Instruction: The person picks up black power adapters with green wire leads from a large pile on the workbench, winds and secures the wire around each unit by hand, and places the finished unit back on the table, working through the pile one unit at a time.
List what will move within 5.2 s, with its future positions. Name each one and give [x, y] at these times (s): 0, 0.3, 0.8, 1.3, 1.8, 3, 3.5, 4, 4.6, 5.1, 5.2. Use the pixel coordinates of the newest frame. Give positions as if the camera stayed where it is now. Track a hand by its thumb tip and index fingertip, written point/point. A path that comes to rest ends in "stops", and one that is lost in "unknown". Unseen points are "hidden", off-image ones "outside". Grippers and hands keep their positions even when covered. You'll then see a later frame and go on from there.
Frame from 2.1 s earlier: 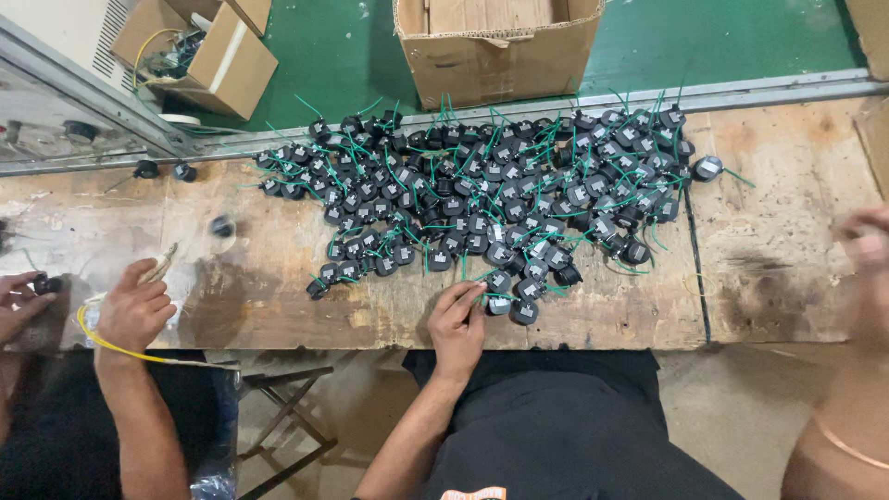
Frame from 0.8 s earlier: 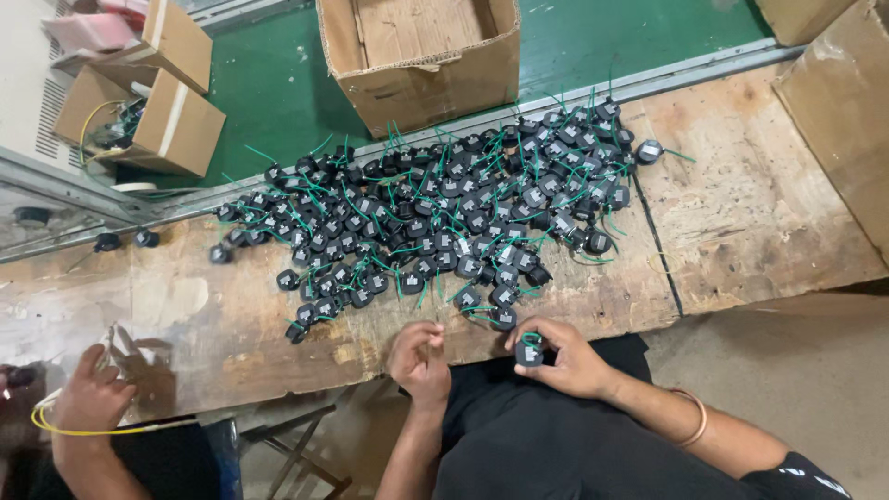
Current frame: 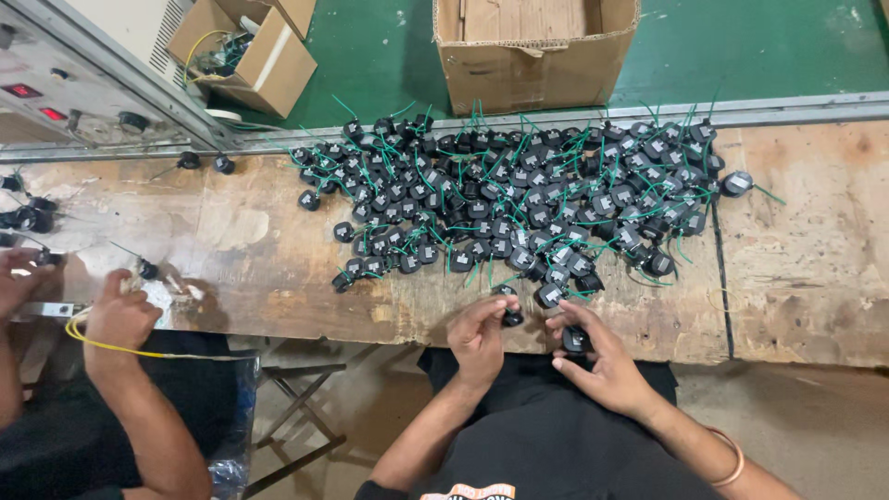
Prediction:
black adapter with green wire: [511, 315] [555, 339] [560, 338] [592, 342] [581, 340] [592, 346] hidden hidden hidden hidden hidden
black adapter with green wire: [503, 293] [503, 293] [503, 293] [507, 298] [502, 328] [569, 348] hidden hidden hidden hidden hidden
black adapter with green wire: [463, 260] [463, 260] [463, 260] [463, 260] [463, 260] [463, 260] [463, 260] [461, 262] [504, 305] [566, 338] [558, 345]
left hand: [503, 306]/[505, 303] [548, 316]/[555, 315] [562, 338]/[546, 332] [510, 337]/[535, 325] [505, 320]/[502, 312] [566, 344]/[559, 337] [447, 302]/[433, 280] [462, 280]/[453, 268] [491, 306]/[487, 298] [551, 342]/[544, 335] [553, 338]/[539, 333]
right hand: [558, 362]/[561, 305] [544, 357]/[550, 314] [553, 357]/[555, 322] [568, 350]/[574, 325] [561, 371]/[560, 322] [561, 357]/[564, 332] unknown

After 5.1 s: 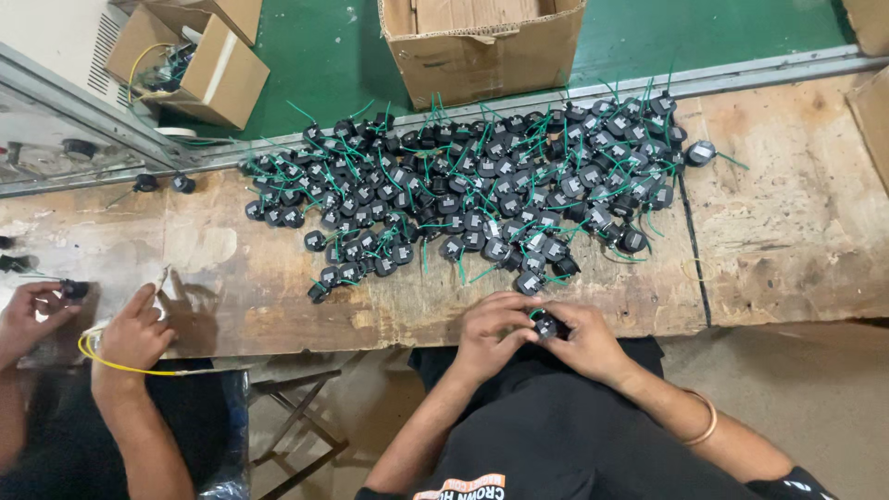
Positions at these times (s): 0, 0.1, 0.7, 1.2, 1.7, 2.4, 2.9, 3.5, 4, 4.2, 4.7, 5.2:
black adapter with green wire: [451, 249] [451, 249] [456, 249] [433, 279] [539, 332] [545, 335] [545, 336] [556, 340] hidden hidden hidden hidden
black adapter with green wire: [401, 253] [401, 253] [401, 253] [401, 253] [401, 253] [401, 253] [460, 288] [538, 335] [549, 344] [557, 343] [566, 331] [563, 338]
black adapter with green wire: hidden hidden hidden hidden hidden [435, 232] [435, 232] [435, 232] [435, 232] [433, 232] [447, 276] [532, 328]
left hand: [532, 332]/[525, 326] [535, 327]/[521, 324] [453, 279]/[459, 262] [426, 278]/[426, 270] [529, 322]/[534, 316] [466, 293]/[458, 289] [434, 267]/[428, 258] [535, 323]/[538, 317] [468, 301]/[458, 304] [431, 269]/[425, 249] [444, 275]/[426, 264] [520, 320]/[520, 315]
right hand: [533, 341]/[535, 319] [527, 346]/[530, 327] [539, 344]/[524, 321] [533, 344]/[524, 309] [531, 348]/[528, 314] [528, 348]/[530, 327] [529, 345]/[514, 331] [524, 358]/[520, 325] [524, 360]/[535, 341] [524, 358]/[546, 342] [531, 347]/[527, 307] [529, 350]/[528, 315]

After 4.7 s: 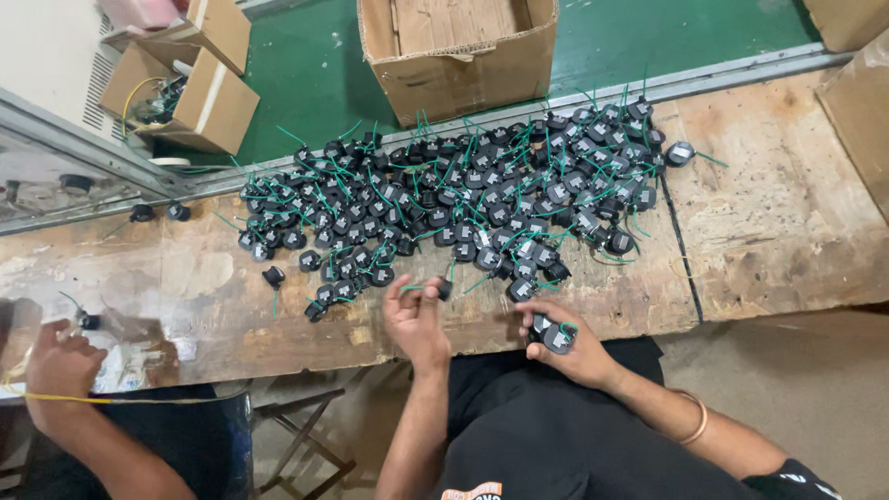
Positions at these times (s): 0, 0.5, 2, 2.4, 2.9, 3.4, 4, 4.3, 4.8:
black adapter with green wire: [560, 337] [557, 345] [575, 323] [588, 322] [593, 333] hidden hidden hidden hidden
black adapter with green wire: [439, 289] [525, 336] [551, 306] [565, 307] [572, 318] hidden hidden hidden hidden
black adapter with green wire: [464, 251] [464, 251] [516, 329] [543, 322] [547, 326] hidden hidden hidden hidden
black adapter with green wire: hidden [504, 268] [504, 268] [504, 268] [504, 268] [504, 268] [490, 286] [492, 294] [515, 321]
left hand: [437, 288]/[418, 279] [513, 330]/[513, 324] [497, 308]/[484, 288] [517, 321]/[528, 310] [538, 326]/[526, 315] [487, 299]/[491, 267] [495, 294]/[489, 286] [490, 310]/[481, 294] [524, 346]/[541, 334]
right hand: [526, 356]/[519, 316] [525, 359]/[521, 324] [553, 334]/[543, 293] [556, 331]/[555, 297] [561, 340]/[562, 309] [848, 152]/[878, 134] [592, 318]/[591, 318] [542, 351]/[534, 345] [554, 341]/[532, 308]

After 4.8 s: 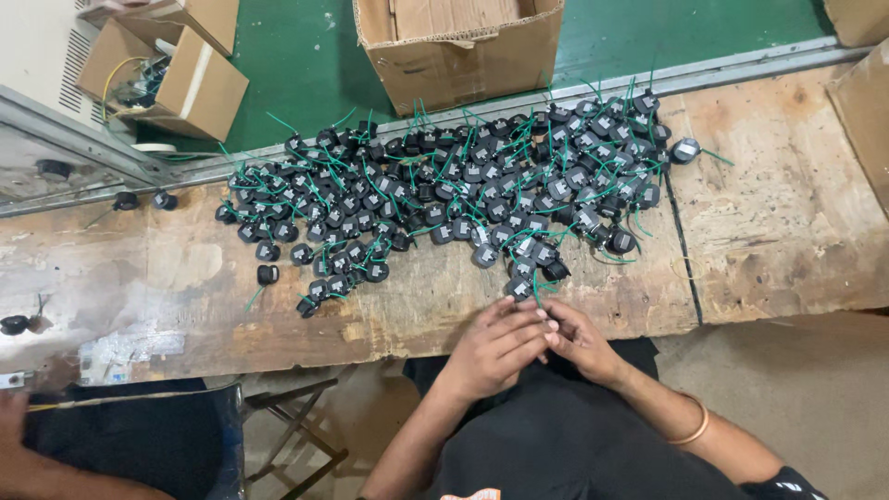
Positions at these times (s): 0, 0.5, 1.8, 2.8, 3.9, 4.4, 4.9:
black adapter with green wire: [512, 318] [537, 347] [541, 350] hidden hidden hidden hidden
black adapter with green wire: [483, 256] [483, 256] [522, 322] [544, 339] [551, 333] [550, 342] [546, 345]
black adapter with green wire: [463, 228] [463, 228] [463, 228] [463, 228] [454, 282] [531, 341] [524, 348]
left hand: [520, 344]/[538, 332] [523, 337]/[525, 331] [537, 333]/[516, 298] [512, 301]/[495, 303] [454, 284]/[447, 275] [528, 328]/[525, 318] [523, 336]/[500, 330]
right hand: [550, 338]/[528, 304] [531, 370]/[525, 339] [524, 355]/[527, 298] [521, 349]/[528, 327] [526, 347]/[522, 323] [525, 357]/[521, 326] [519, 363]/[517, 335]

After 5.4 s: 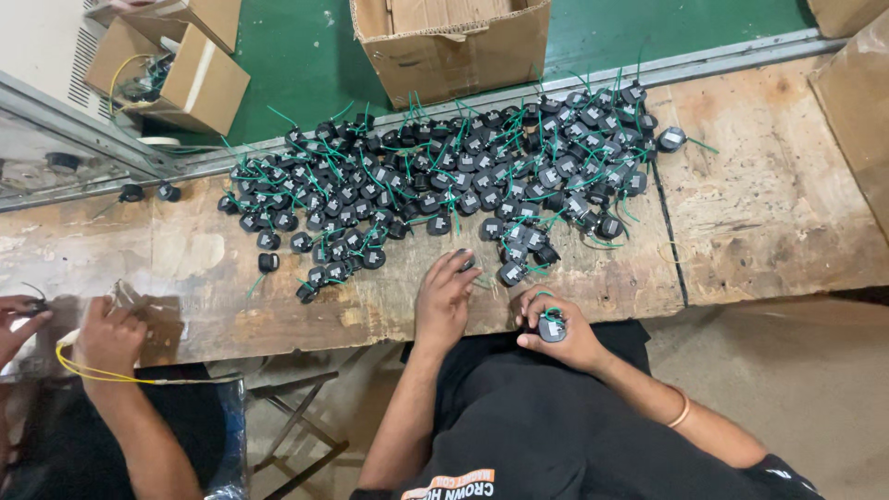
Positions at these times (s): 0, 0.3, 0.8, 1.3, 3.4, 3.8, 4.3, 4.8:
black adapter with green wire: [551, 328] [555, 336] [573, 314] [564, 313] hidden hidden hidden hidden
black adapter with green wire: [465, 261] [456, 264] [456, 267] [429, 296] hidden hidden hidden hidden
yellow rubber band: [668, 251] [668, 251] [668, 251] [668, 251] [668, 251] [668, 254] [629, 282] [520, 331]
left hand: [465, 287]/[470, 267] [459, 282]/[460, 269] [457, 293]/[449, 280] [427, 283]/[422, 269] [476, 285]/[467, 273] [479, 286]/[473, 275] [480, 287]/[477, 283] [483, 285]/[479, 280]
right hand: [518, 343]/[535, 330] [525, 355]/[527, 335] [560, 331]/[526, 299] [543, 328]/[518, 295] [850, 179]/[880, 167] [675, 249]/[679, 246] [637, 276]/[641, 274] [520, 332]/[522, 323]

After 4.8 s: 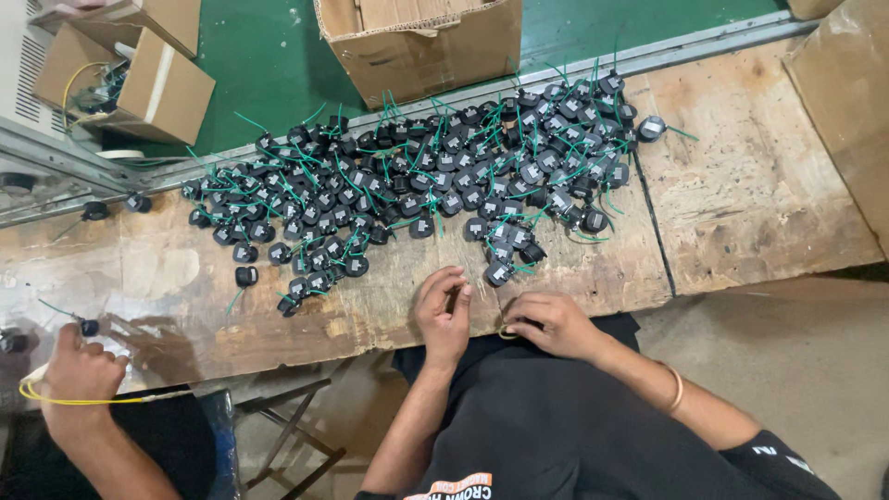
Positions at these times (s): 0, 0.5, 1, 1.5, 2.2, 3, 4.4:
black adapter with green wire: [421, 226] [421, 226] [421, 226] [421, 226] [421, 226] [509, 319] [518, 315]
yellow rubber band: [508, 331] [471, 320] [438, 316] [421, 310] [395, 300] [386, 302] [386, 302]
left hand: [468, 285]/[464, 280] [470, 323]/[469, 312] [438, 306]/[430, 304] [391, 313]/[397, 301] [398, 281]/[395, 273] [493, 304]/[494, 295] [438, 230]/[439, 215]
right hand: [508, 331]/[510, 322] [478, 319]/[479, 310] [472, 346]/[445, 316] [474, 351]/[453, 335] [510, 327]/[502, 318] [502, 333]/[492, 296] [508, 328]/[487, 292]

